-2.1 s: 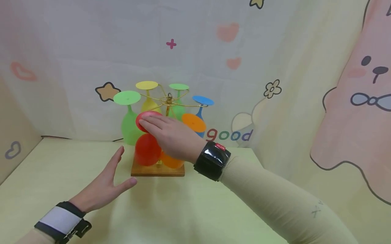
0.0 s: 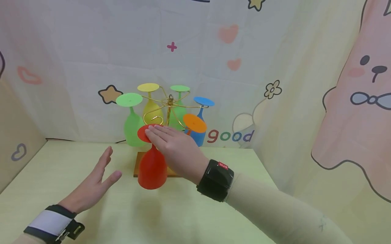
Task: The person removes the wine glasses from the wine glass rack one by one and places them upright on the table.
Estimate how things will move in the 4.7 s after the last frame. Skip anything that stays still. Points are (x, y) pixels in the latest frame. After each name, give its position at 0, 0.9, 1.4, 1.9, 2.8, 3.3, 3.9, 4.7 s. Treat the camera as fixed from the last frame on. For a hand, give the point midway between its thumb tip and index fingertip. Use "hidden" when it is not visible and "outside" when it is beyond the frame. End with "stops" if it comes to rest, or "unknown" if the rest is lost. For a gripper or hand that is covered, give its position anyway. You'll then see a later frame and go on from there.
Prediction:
red plastic wine glass: (152, 162) (142, 214) (160, 180) (160, 179) (152, 177) (133, 170) (74, 156) (56, 162)
left hand: (124, 157) (128, 158) (160, 184) (168, 191) (156, 189) (139, 179) (91, 157) (73, 160)
right hand: (158, 139) (169, 183) (173, 183) (172, 183) (186, 175) (203, 162) unknown

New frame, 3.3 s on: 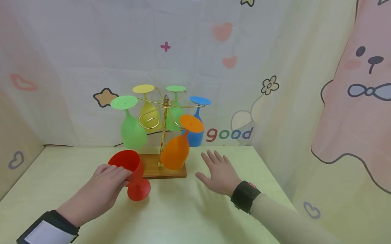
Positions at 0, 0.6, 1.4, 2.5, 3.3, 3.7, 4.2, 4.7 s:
red plastic wine glass: (131, 173) (71, 161) (54, 167) stops
left hand: (137, 181) (88, 161) (71, 164) (126, 139) (161, 127) stops

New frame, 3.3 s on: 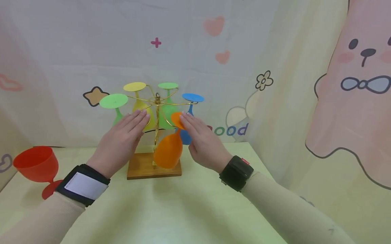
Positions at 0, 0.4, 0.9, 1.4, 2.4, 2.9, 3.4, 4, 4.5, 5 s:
orange plastic wine glass: (170, 145) (169, 145) (167, 148) (165, 144) (185, 149) (189, 172) (179, 184) (174, 165) (174, 161) (168, 168)
left hand: (152, 126) (149, 126) (150, 126) (150, 127) (149, 126) (150, 125) (155, 130) (165, 165) (171, 175) (166, 176)
right hand: (190, 128) (188, 128) (185, 129) (175, 121) (198, 122) (206, 144) (196, 166) (187, 170) (182, 172) (178, 176)

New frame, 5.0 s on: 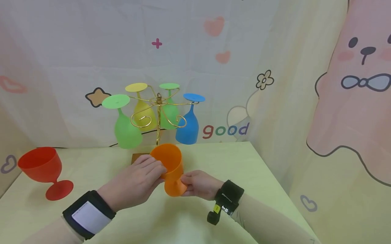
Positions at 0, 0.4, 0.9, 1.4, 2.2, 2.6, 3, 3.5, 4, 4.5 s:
orange plastic wine glass: (170, 167) (164, 169) (153, 173) (117, 165) (85, 160) (85, 161) (84, 162) (84, 162) (83, 159) (83, 159)
left hand: (169, 175) (166, 176) (156, 178) (123, 171) (99, 162) (97, 163) (97, 164) (98, 161) (115, 143) (145, 140)
right hand: (180, 175) (189, 163) (198, 154) (202, 154) unknown

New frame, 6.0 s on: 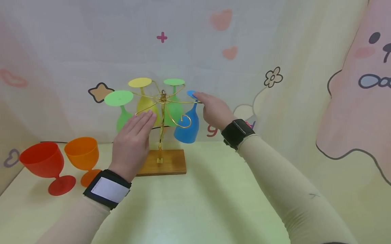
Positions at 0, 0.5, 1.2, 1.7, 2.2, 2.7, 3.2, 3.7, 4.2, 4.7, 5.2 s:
blue plastic wine glass: (188, 123) (191, 123) (194, 128) (186, 117) (196, 112) (207, 125) (197, 161) (181, 177) (180, 165) (175, 167) (172, 170)
right hand: (201, 101) (202, 102) (199, 102) (192, 92) (203, 88) (217, 101) (217, 139) (203, 165) (191, 171) (184, 174) (185, 177)

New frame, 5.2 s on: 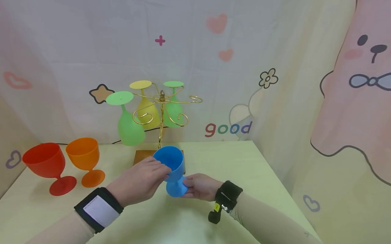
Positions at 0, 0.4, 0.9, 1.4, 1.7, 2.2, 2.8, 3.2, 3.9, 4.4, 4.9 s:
blue plastic wine glass: (172, 169) (166, 170) (136, 173) (90, 182) (69, 186) (59, 189) (59, 188) (57, 186) stops
left hand: (173, 175) (169, 176) (140, 179) (96, 187) (78, 191) (69, 192) (69, 189) (81, 176) (151, 141) (160, 132) (157, 122)
right hand: (184, 176) (188, 162) unknown

